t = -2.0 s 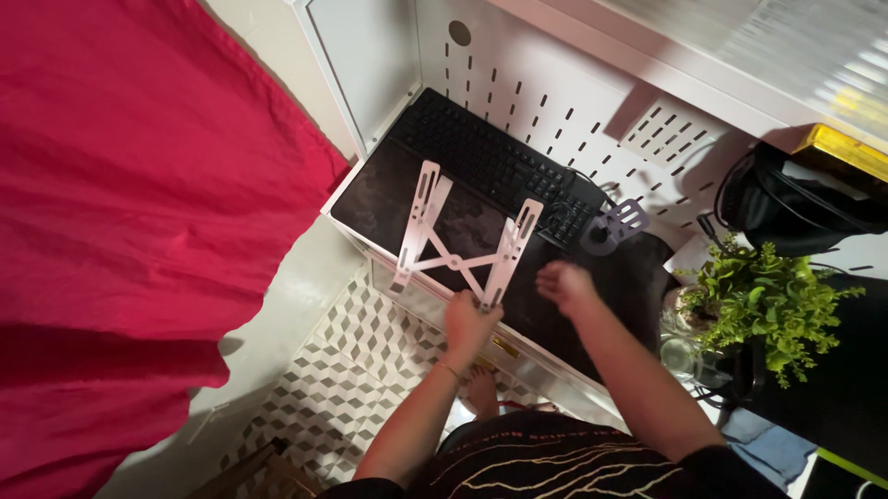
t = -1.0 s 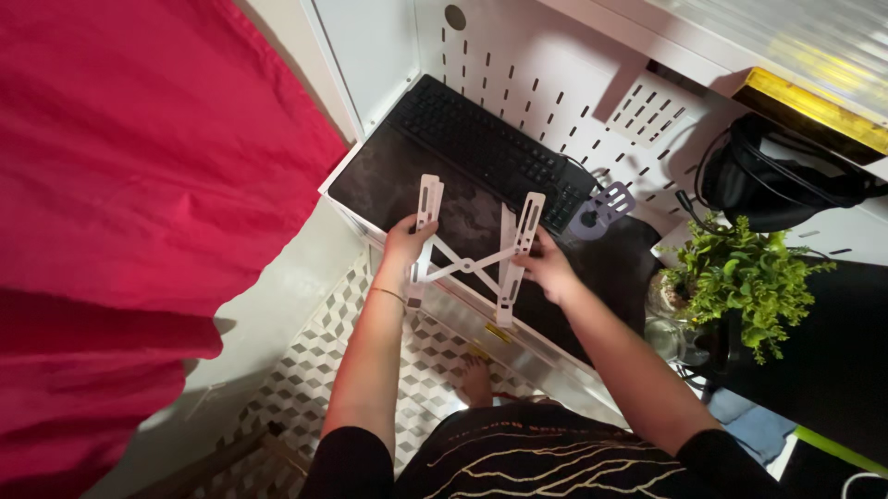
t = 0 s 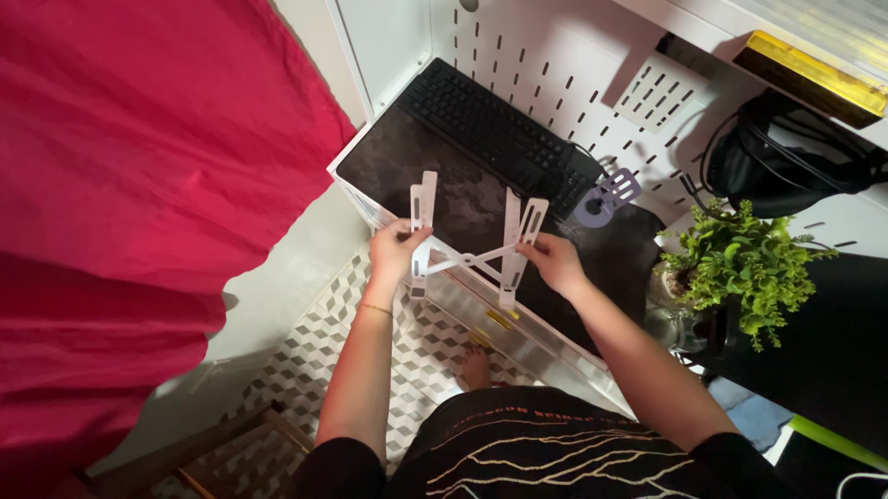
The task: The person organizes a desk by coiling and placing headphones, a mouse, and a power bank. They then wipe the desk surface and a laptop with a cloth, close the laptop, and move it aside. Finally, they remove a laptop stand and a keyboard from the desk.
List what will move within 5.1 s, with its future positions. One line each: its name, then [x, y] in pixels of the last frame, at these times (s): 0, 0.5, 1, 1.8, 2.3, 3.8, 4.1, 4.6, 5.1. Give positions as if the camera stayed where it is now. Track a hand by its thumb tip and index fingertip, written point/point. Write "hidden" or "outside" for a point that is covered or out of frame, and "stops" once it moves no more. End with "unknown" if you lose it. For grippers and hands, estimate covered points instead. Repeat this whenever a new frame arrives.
white folding laptop stand: [469, 252] [461, 256] [469, 277] [478, 295] [516, 297] [597, 463] [606, 459] [617, 414] [576, 401]
left hand: [428, 230]/[421, 228] [417, 246]/[417, 238] [422, 260]/[425, 250] [431, 281]/[433, 273] [458, 281]/[462, 268] [488, 434]/[512, 429] [488, 421]/[512, 422] [466, 371]/[539, 368] [441, 390]/[458, 370]
right hand: [520, 248]/[519, 245] [511, 253]/[509, 253] [520, 270]/[516, 272] [531, 290]/[528, 286] [580, 266]/[555, 284] [745, 393]/[667, 437] [765, 383]/[686, 428] [806, 346]/[701, 375] [739, 357]/[695, 343]

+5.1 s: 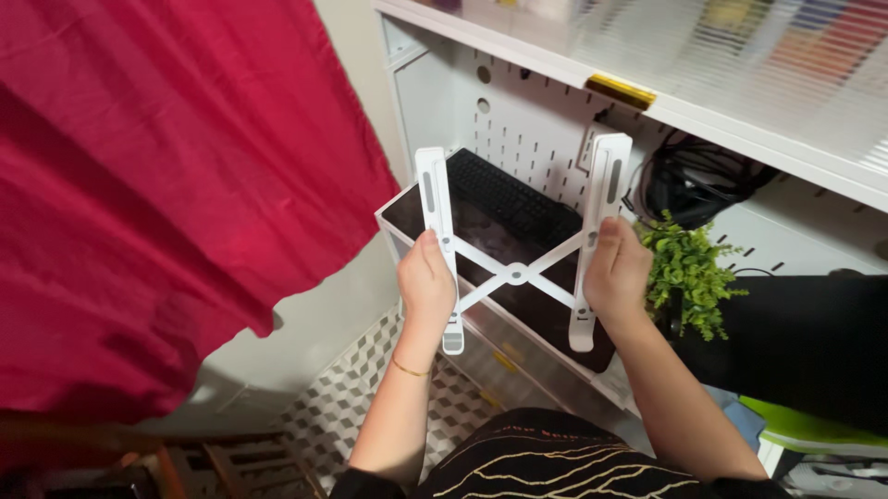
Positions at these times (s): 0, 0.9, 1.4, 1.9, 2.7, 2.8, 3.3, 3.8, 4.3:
white folding laptop stand: [516, 263] [504, 258] [523, 264] [555, 287] [623, 320] [654, 328] [727, 344] [688, 339] [665, 343]
left hand: [429, 235]/[443, 245] [478, 248]/[489, 260] [499, 253]/[509, 252] [561, 271]/[560, 265] [638, 299]/[642, 281] [670, 303]/[675, 285] [685, 356]/[685, 336] [646, 357]/[625, 313] [637, 343]/[609, 323]
right hand: [610, 220]/[598, 237] [525, 239]/[514, 250] [545, 242]/[532, 254] [581, 261]/[564, 263] [599, 389]/[587, 367] [622, 396]/[605, 369] [683, 388]/[681, 368] [664, 376]/[663, 363] [639, 372]/[640, 364]

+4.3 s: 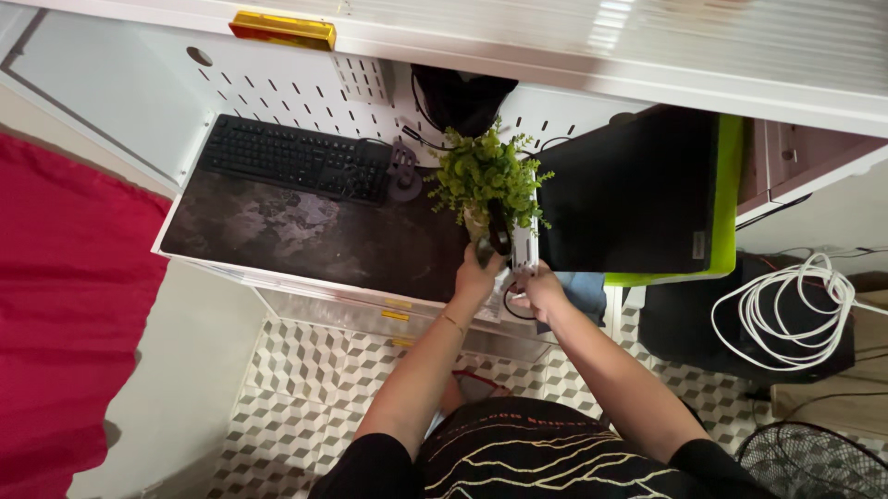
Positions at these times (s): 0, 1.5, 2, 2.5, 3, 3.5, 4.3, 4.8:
white folding laptop stand: [526, 238] [520, 255] stops
black wired keyboard: [296, 158] [296, 158] [296, 158] [295, 160] [293, 159] [272, 152] [283, 178] [349, 220]
left hand: [502, 254]/[473, 242] [431, 299]/[425, 294] [342, 265]/[341, 261] [275, 262]/[275, 259] [266, 265]/[269, 263] [274, 271]/[283, 270] [251, 261]/[255, 261] [208, 251]/[199, 258]
right hand: [517, 274]/[515, 265] [500, 285]/[497, 275] [396, 238]/[403, 226] [365, 189]/[388, 204] [356, 179]/[384, 190] [346, 167]/[360, 165] [370, 189]/[377, 178] [444, 226]/[449, 208]

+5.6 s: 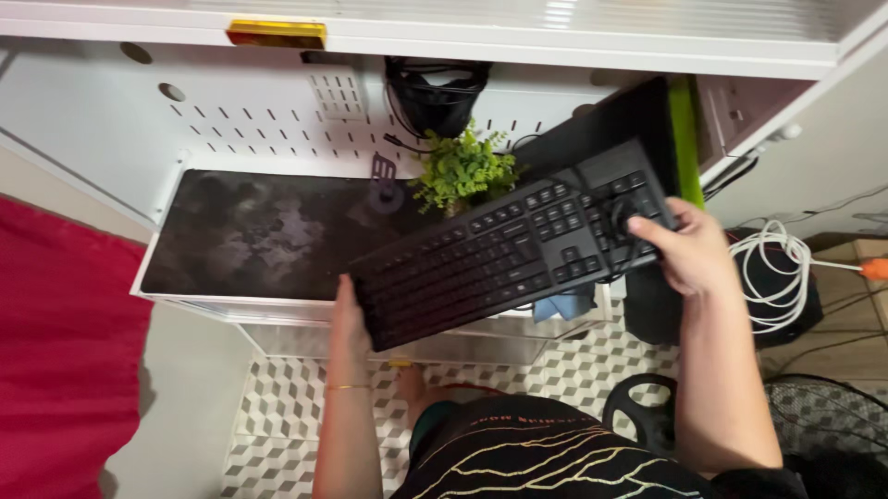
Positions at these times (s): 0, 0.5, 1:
black wired keyboard: [511, 247] [639, 230] [680, 236]
left hand: [346, 275]/[369, 264] [440, 286]/[457, 273] [476, 299]/[497, 288]
right hand: [637, 224]/[641, 218] [794, 223]/[807, 187] [721, 240]/[823, 200]

